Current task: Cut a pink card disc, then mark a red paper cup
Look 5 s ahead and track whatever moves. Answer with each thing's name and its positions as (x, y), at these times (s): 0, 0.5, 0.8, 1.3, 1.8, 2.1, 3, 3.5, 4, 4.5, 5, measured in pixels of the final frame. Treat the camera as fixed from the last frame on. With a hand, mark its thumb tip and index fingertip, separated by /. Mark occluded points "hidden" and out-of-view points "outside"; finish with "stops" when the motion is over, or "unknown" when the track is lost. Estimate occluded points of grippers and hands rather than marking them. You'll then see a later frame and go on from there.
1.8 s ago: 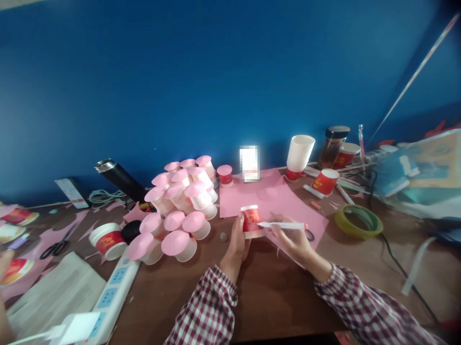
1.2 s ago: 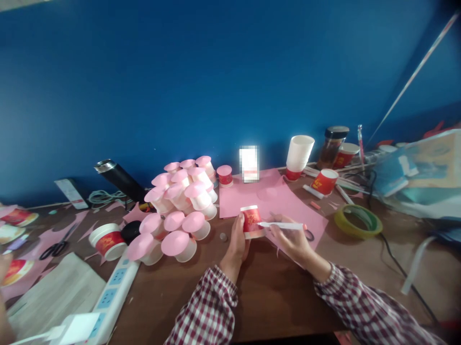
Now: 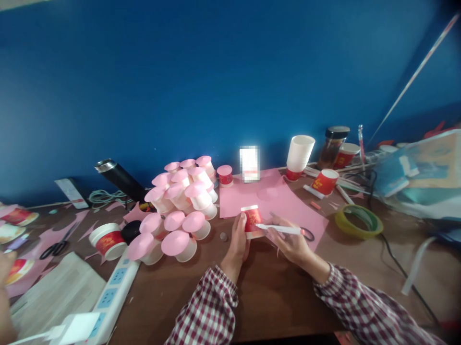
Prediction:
white marker pen: (279, 228) (280, 229) (280, 228) (280, 228) (282, 226) (281, 227) (283, 226) (283, 226) (287, 219) stops
right hand: (269, 229)/(265, 225) (269, 230)/(264, 226) (270, 229)/(264, 226) (269, 229)/(264, 227) (271, 227)/(267, 226) (271, 227)/(267, 226) (271, 226)/(268, 225) (271, 226)/(267, 224) (279, 219)/(275, 218) (274, 224)/(272, 223) (275, 223)/(273, 226)

